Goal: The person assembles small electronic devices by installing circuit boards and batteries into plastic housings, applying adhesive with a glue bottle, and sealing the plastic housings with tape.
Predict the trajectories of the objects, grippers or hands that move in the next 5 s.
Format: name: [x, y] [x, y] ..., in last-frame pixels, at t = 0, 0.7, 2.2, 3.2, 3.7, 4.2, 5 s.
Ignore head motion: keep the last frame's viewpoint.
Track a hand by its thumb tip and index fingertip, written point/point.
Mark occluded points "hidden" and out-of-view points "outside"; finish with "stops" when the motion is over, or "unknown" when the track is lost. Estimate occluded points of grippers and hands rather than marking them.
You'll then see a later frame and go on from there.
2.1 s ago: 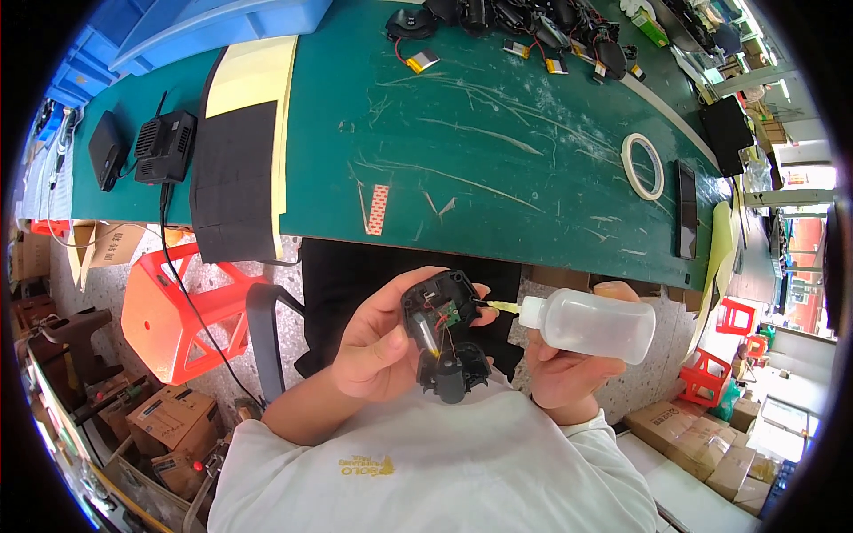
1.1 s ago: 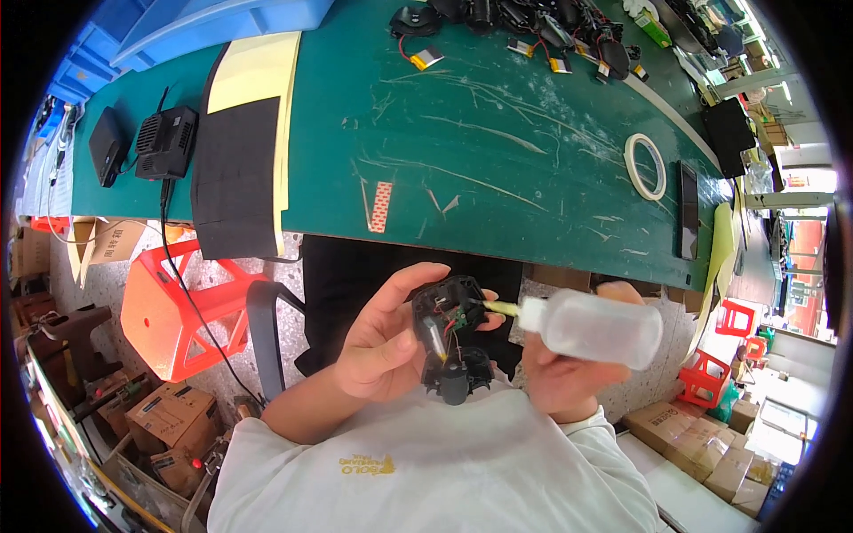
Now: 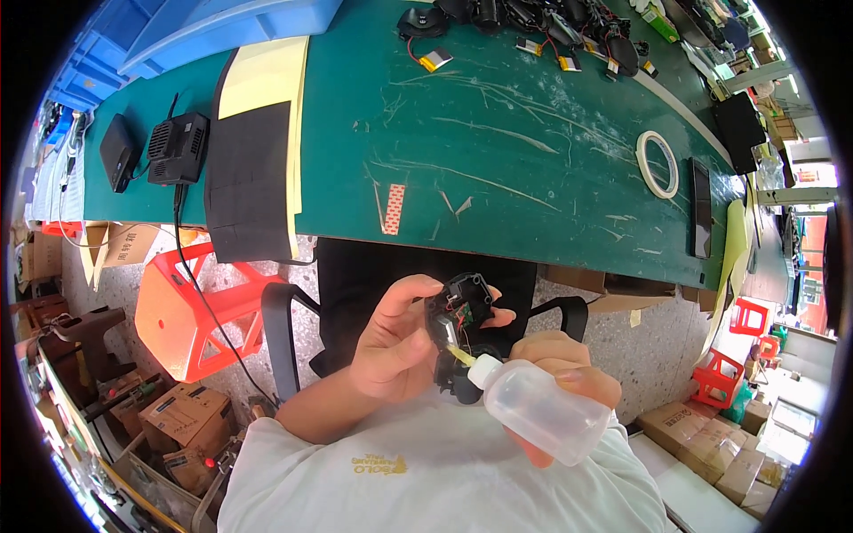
black plastic device housing: [460, 333] [426, 302] [537, 341] [495, 336] [496, 335] [500, 360] [506, 374]
translucent glue bottle: [540, 406] [588, 174] [624, 175] stops
left hand: [427, 338]/[440, 274] [392, 294]/[396, 241] [489, 379]/[506, 308] [469, 376]/[482, 308] [466, 357]/[471, 288] [474, 384]/[492, 322] [480, 415]/[498, 346]
right hand: [496, 467]/[566, 373] [580, 211]/[610, 168] [518, 380]/[567, 294] [497, 378]/[523, 300] [504, 367]/[533, 311] [524, 370]/[513, 390] [511, 419]/[542, 351]

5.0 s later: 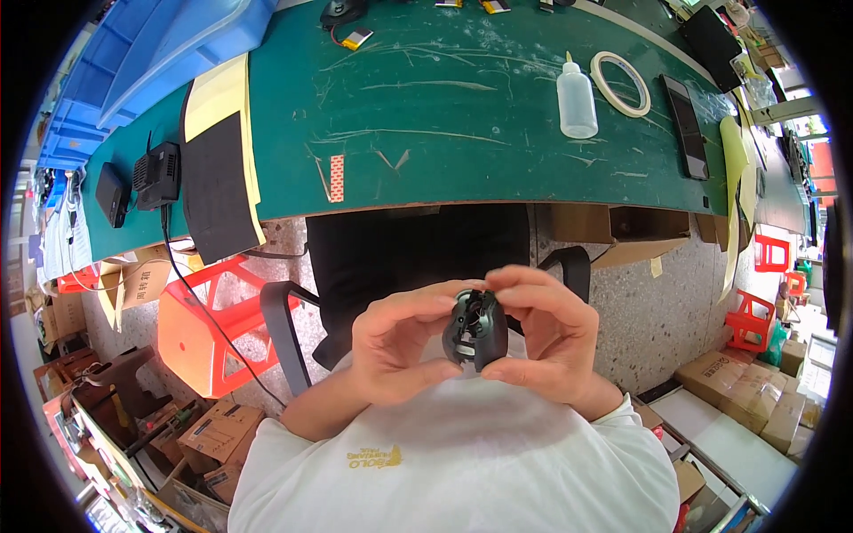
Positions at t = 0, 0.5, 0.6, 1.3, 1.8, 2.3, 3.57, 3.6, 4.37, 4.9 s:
black plastic device housing: [475, 329] [475, 338] [475, 338] [470, 309] [461, 341] [460, 332] [422, 322] [422, 319] [441, 337] [458, 353]
left hand: [458, 378]/[457, 298] [463, 378]/[462, 302] [462, 378]/[463, 303] [467, 344]/[473, 286] [471, 353]/[477, 307] [479, 347]/[478, 306] [403, 347]/[421, 285] [401, 342]/[419, 283] [443, 362]/[450, 295] [432, 363]/[460, 311]
right hand: [491, 380]/[509, 298] [486, 386]/[497, 304] [485, 382]/[499, 309] [466, 353]/[485, 273] [470, 357]/[458, 286] [470, 343]/[455, 288] [425, 349]/[443, 296] [423, 347]/[441, 293] [460, 348]/[458, 338] [452, 369]/[475, 339]

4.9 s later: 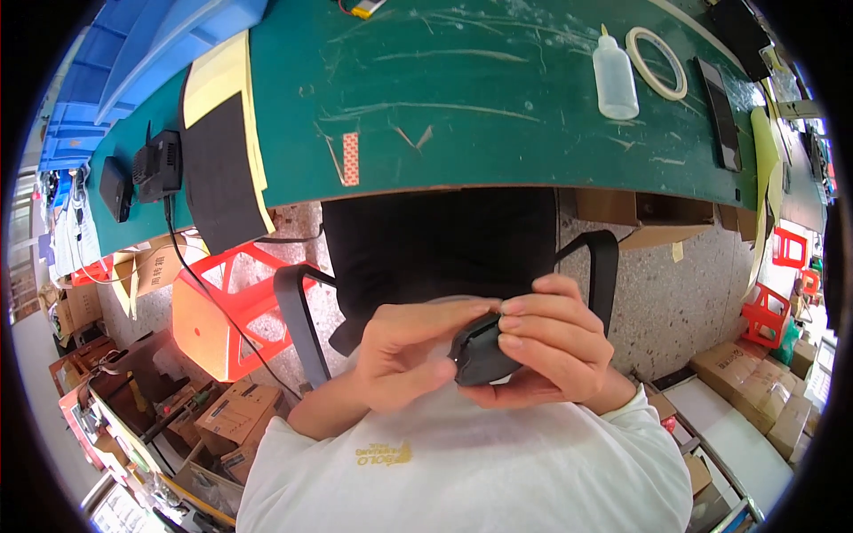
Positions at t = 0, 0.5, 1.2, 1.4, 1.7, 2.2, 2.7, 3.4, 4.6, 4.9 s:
black plastic device housing: [485, 352] [475, 362] [469, 324] [466, 324] [459, 326] [472, 307] [470, 332] [445, 274] [428, 243] [439, 246]
roll of masking tape: [656, 63] [656, 63] [656, 63] [656, 63] [656, 63] [656, 63] [656, 63] [656, 63] [564, 227] [570, 244]
left hand: [457, 361]/[488, 306] [438, 375]/[485, 316] [451, 384]/[453, 305] [451, 384]/[448, 309] [446, 382]/[440, 306] [426, 307]/[456, 289] [460, 347]/[491, 289] [450, 282]/[458, 237] [441, 247]/[432, 197] [484, 267]/[440, 198]
right hand: [477, 367]/[504, 339] [480, 379]/[488, 350] [482, 358]/[485, 325] [485, 356]/[483, 324] [467, 353]/[472, 320] [477, 315]/[491, 267] [459, 352]/[476, 309] [578, 251]/[602, 218] [549, 286]/[551, 264] [551, 304]/[554, 279]

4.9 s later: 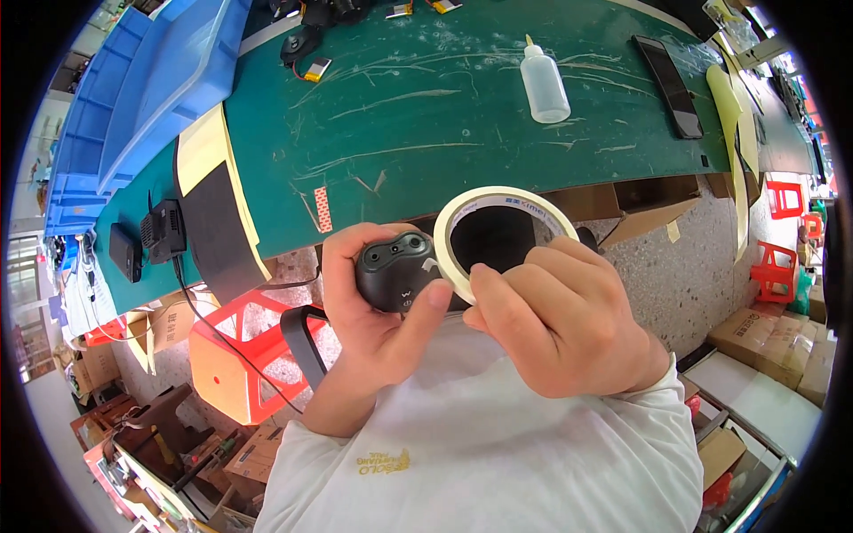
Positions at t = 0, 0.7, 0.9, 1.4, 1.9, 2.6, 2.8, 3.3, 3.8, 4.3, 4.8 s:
black plastic device housing: [397, 272] [393, 317] [390, 325] [408, 346] [429, 314] [433, 345] [424, 332] [409, 353] [435, 335] [431, 329] [435, 359]
roll of masking tape: [505, 249] [511, 274] [508, 278] [510, 291] [512, 272] [513, 279] [511, 274] [515, 292] [519, 290] [522, 297] [510, 304]
left hand: [439, 283]/[391, 232] [378, 326]/[409, 289] [378, 343]/[408, 297] [344, 291]/[428, 306] [440, 334]/[462, 274] [424, 343]/[479, 303] [427, 334]/[434, 300] [387, 336]/[406, 314] [395, 308]/[450, 303] [412, 312]/[449, 303] [427, 371]/[480, 336]
right hand: [504, 306]/[495, 283] [507, 336]/[463, 332] [504, 345]/[461, 337] [476, 352]/[455, 345] [482, 316]/[503, 314] [484, 340]/[510, 329] [492, 332]/[499, 318] [500, 342]/[475, 335] [494, 338]/[488, 326] [506, 344]/[483, 331] [481, 356]/[487, 345]

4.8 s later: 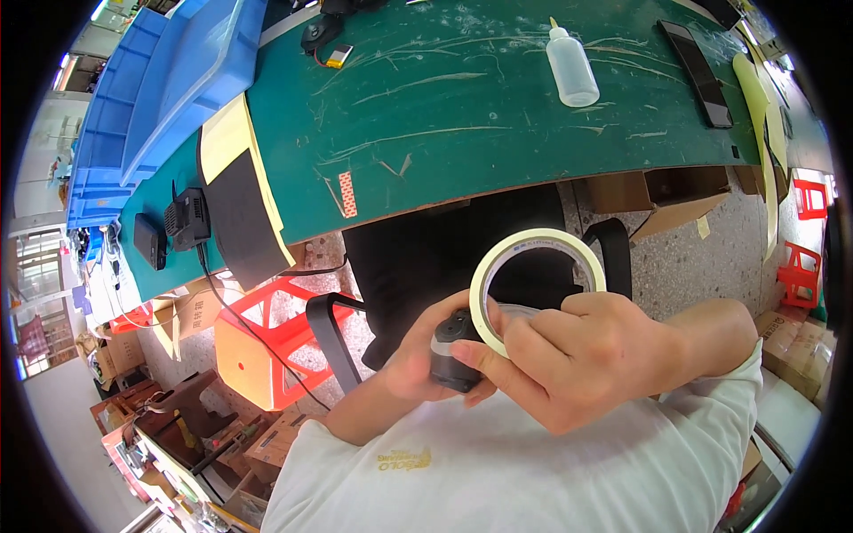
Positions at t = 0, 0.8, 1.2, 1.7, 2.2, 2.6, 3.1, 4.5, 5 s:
black plastic device housing: [457, 350] [449, 339] [452, 345] [453, 341] [442, 346] [467, 363] [425, 372] [524, 272] [296, 128]
roll of masking tape: [537, 294] [540, 290] [547, 289] [543, 299] [545, 302] [543, 314] [534, 324] [655, 76] [655, 76]
left hand: [449, 363]/[506, 328] [443, 340]/[468, 265] [453, 356]/[469, 306] [453, 326]/[463, 302] [443, 341]/[464, 309] [467, 342]/[470, 327] [444, 377]/[417, 341] [511, 275]/[510, 240] [507, 297]/[475, 280]
right hand: [505, 349]/[511, 337] [528, 337]/[505, 319] [515, 337]/[534, 331] [518, 347]/[544, 344] [518, 346]/[543, 343] [542, 358]/[504, 343] [537, 377]/[482, 361] [510, 264]/[538, 264] [491, 247]/[520, 272]

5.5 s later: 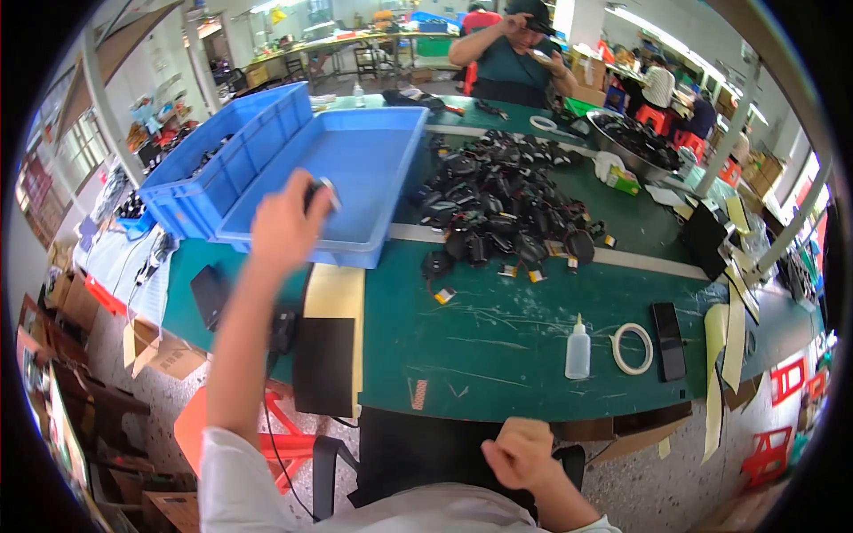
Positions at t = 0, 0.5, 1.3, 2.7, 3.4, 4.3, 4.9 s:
black plastic device housing: [320, 199] [331, 194] [346, 188] stops
black device housing with wired battery: hidden hidden [549, 239] [465, 308] [476, 318] [480, 320] [480, 324]
left hand: [328, 203]/[315, 202] [400, 220]/[396, 190] [465, 291]/[459, 280] [470, 293]/[472, 277] [480, 300]/[490, 286] [483, 311]/[489, 288] [486, 315]/[496, 296]
right hand: [484, 446]/[505, 455] [577, 343]/[600, 335] [560, 258]/[568, 243] [488, 343]/[480, 319] [510, 322]/[503, 305] [500, 309]/[506, 306] [494, 316]/[503, 302]

